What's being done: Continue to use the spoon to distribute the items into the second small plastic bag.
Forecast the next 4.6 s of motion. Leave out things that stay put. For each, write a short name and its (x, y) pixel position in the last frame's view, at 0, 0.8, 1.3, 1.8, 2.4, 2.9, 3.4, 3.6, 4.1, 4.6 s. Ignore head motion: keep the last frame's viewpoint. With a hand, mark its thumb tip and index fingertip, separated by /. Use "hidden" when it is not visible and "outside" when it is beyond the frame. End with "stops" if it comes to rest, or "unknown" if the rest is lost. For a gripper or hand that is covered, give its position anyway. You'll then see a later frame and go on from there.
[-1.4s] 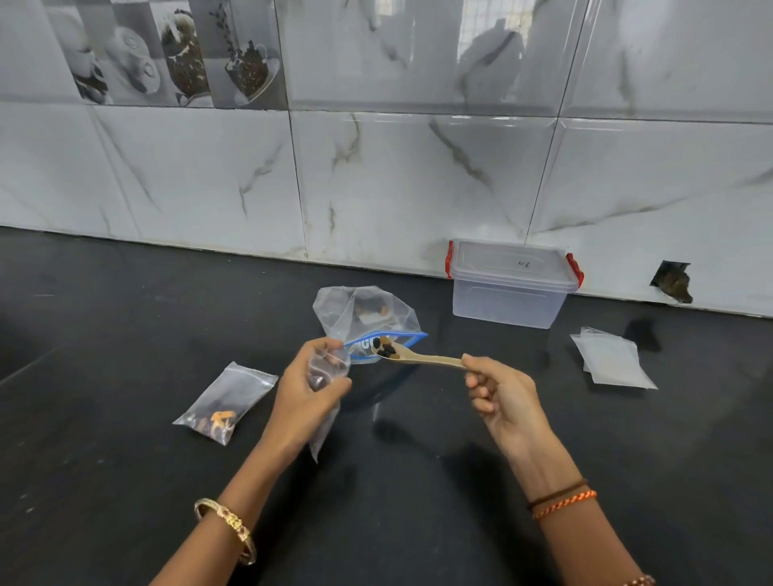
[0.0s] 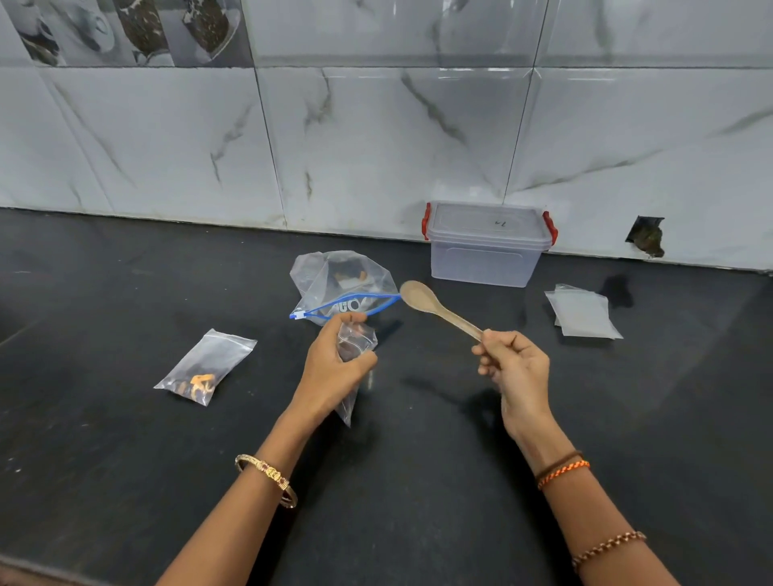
wooden spoon: (452, 318) (449, 340) (442, 337) stops
small clear zip bag: (354, 369) (379, 348) (384, 339) (391, 353) (391, 363) (397, 372) (395, 377) (396, 374) (399, 376) (381, 375)
left hand: (374, 356)/(374, 318) (406, 319)/(389, 288) (379, 281)/(379, 275) (370, 314)/(380, 318) (383, 329)/(387, 333) (397, 336)/(399, 332) (395, 338)/(395, 338) (397, 336)/(399, 336) (402, 339)/(405, 335) (376, 338)/(380, 337)
right hand: (480, 334)/(479, 339) (462, 343)/(465, 329) (379, 332)/(374, 325) (409, 329)/(399, 345) (401, 334)/(399, 331) (403, 335)/(395, 336) (399, 338)/(394, 347) (401, 337)/(398, 345) (414, 343)/(412, 343) (401, 338)/(398, 350)

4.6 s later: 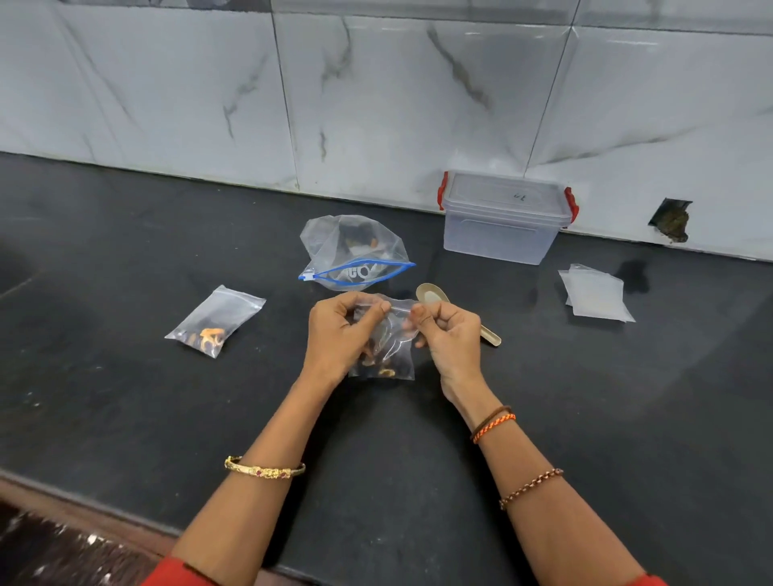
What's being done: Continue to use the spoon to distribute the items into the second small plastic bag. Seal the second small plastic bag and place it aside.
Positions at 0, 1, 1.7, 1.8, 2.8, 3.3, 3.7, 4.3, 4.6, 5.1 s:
small clear zip bag: (388, 340) (211, 335) (201, 330) stops
small clear zip bag: (597, 295) (597, 295) (597, 295) (597, 295) (597, 286) (585, 274) (463, 291) (432, 308) (431, 310) (433, 314)
left hand: (385, 303)/(389, 301) (214, 296)/(207, 303) (309, 282)/(309, 275) (362, 278)/(364, 275) (587, 305)/(571, 286) (570, 273)/(566, 280) (469, 312)/(452, 250) (446, 329)/(438, 272) (438, 333)/(438, 281) (450, 336)/(444, 284)
right hand: (410, 305)/(406, 316) (221, 308)/(232, 333) (317, 290)/(313, 310) (379, 278)/(373, 297) (616, 288)/(622, 289) (603, 266)/(603, 261) (480, 278)/(478, 278) (440, 308)/(437, 305) (446, 309)/(451, 293) (443, 321)/(425, 304)

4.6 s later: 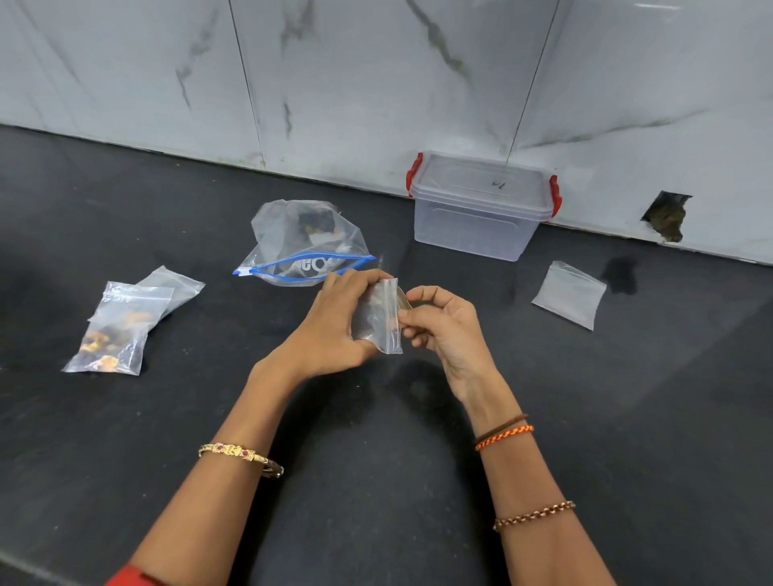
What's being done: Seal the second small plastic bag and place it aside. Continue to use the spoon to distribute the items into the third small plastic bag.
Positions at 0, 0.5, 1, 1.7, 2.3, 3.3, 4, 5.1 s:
wooden spoon: (415, 316) (415, 316) (415, 316) (415, 316) (417, 320) (341, 267) (314, 253) (301, 241)
small clear zip bag: (378, 315) (382, 319) (378, 340) (383, 341) (350, 329) (235, 306) (195, 309) (225, 230)
left hand: (384, 342)/(391, 281) (393, 348)/(398, 285) (393, 377)/(409, 332) (412, 392)/(417, 322) (395, 350)/(381, 305) (296, 288)/(276, 276) (267, 309)/(259, 292) (252, 210)/(274, 217)
right hand: (396, 315)/(401, 297) (393, 327)/(374, 308) (373, 338)/(374, 325) (384, 346)/(374, 330) (419, 334)/(431, 333) (362, 274)/(364, 270) (326, 317)/(325, 277) (316, 262)/(311, 264)

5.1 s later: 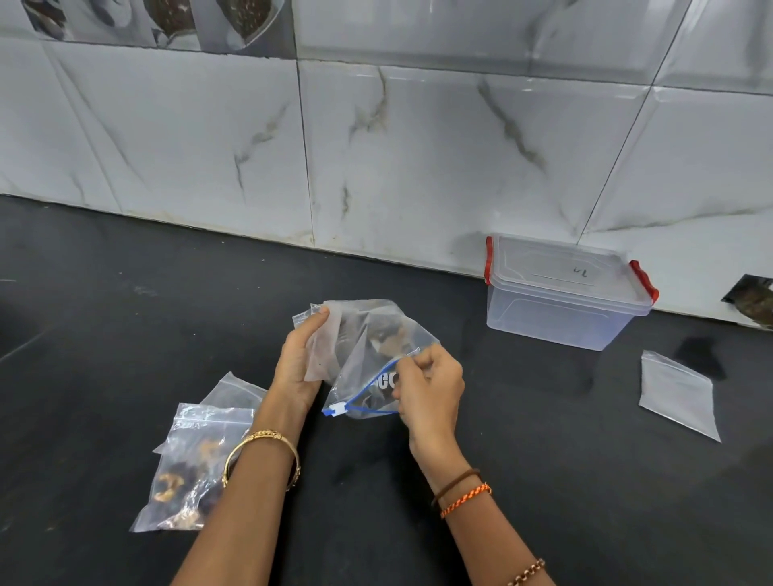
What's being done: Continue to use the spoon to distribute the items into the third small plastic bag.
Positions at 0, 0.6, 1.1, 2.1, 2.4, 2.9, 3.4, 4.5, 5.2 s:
large clear bag with blue zipper: (374, 354) (372, 341) (384, 353) (393, 345) (404, 360) stops
wooden spoon: (396, 350) (384, 345) (396, 350) (412, 346) (428, 358) (467, 411) (515, 424) (512, 402) (426, 362)
small clear zip bag: (318, 343) (318, 344) (318, 345) (322, 355) (321, 366) (355, 453) (427, 462) (396, 451) (366, 465)
left hand: (332, 310)/(351, 313) (329, 312)/(348, 317) (329, 311)/(345, 311) (336, 319)/(356, 325) (339, 331)/(348, 333) (413, 428)/(376, 386) (458, 475)/(445, 425) (424, 472)/(409, 417) (406, 461)/(393, 426)
right hand: (406, 368)/(408, 376) (382, 371)/(386, 359) (404, 374)/(405, 367) (413, 374)/(414, 357) (441, 375)/(444, 380) (495, 423)/(509, 429) (570, 414)/(609, 435) (539, 408)/(546, 421) (448, 414)/(449, 391)

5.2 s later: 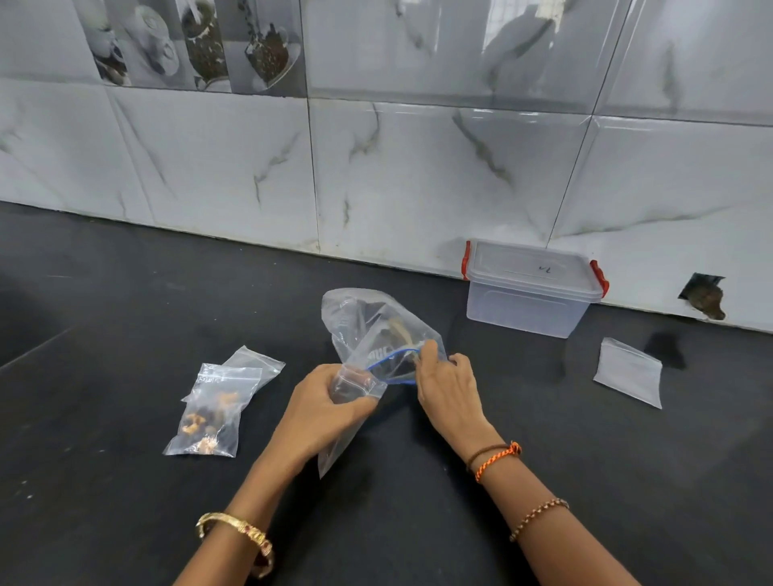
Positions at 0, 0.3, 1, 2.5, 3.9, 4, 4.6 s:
wooden spoon: (408, 341) (414, 341) (395, 327) (397, 349) (450, 407) (445, 408) (481, 382)
small clear zip bag: (349, 405) (330, 403) (331, 333) (312, 323) (404, 428) (407, 425) (377, 414)
left hand: (380, 399)/(373, 378) (364, 396)/(365, 364) (350, 314)/(355, 315) (323, 299)/(334, 303) (423, 452)/(421, 400) (426, 448)/(429, 404) (401, 411)/(401, 385)
right hand: (427, 386)/(425, 361) (439, 389)/(430, 360) (406, 390)/(407, 349) (408, 356)/(405, 356) (471, 389)/(477, 395) (454, 392)/(455, 395) (513, 376)/(511, 378)

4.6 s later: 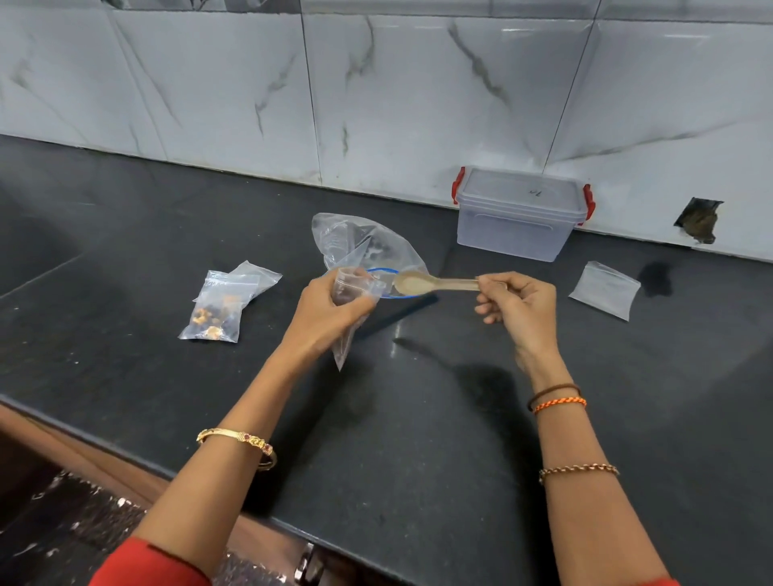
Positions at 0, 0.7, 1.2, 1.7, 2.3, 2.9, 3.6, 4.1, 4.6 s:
large clear bag with blue zipper: (366, 250) (366, 250) (366, 250) (369, 246) (355, 244) (352, 244) (355, 241) (354, 235) (350, 241)
wooden spoon: (449, 284) (387, 283) (380, 252) (377, 250) (363, 245) (370, 253) (379, 262) (370, 268) (393, 271)
small clear zip bag: (353, 304) (306, 272) (313, 244) (321, 246) (312, 239) (311, 237) (308, 240) (310, 234) (287, 255)
left hand: (372, 301)/(376, 283) (335, 255)/(325, 240) (336, 228)/(329, 217) (343, 227)/(346, 232) (333, 220)/(344, 225) (326, 218)/(339, 215) (320, 221)/(337, 219) (324, 211)/(338, 209) (303, 229)/(303, 229)
right hand: (480, 279)/(475, 279) (395, 289)/(394, 292) (383, 306)/(390, 270) (379, 265)/(383, 265) (359, 265)/(362, 264) (367, 275)/(362, 275) (386, 269)/(382, 275) (372, 278)/(370, 275) (406, 279)/(403, 278)

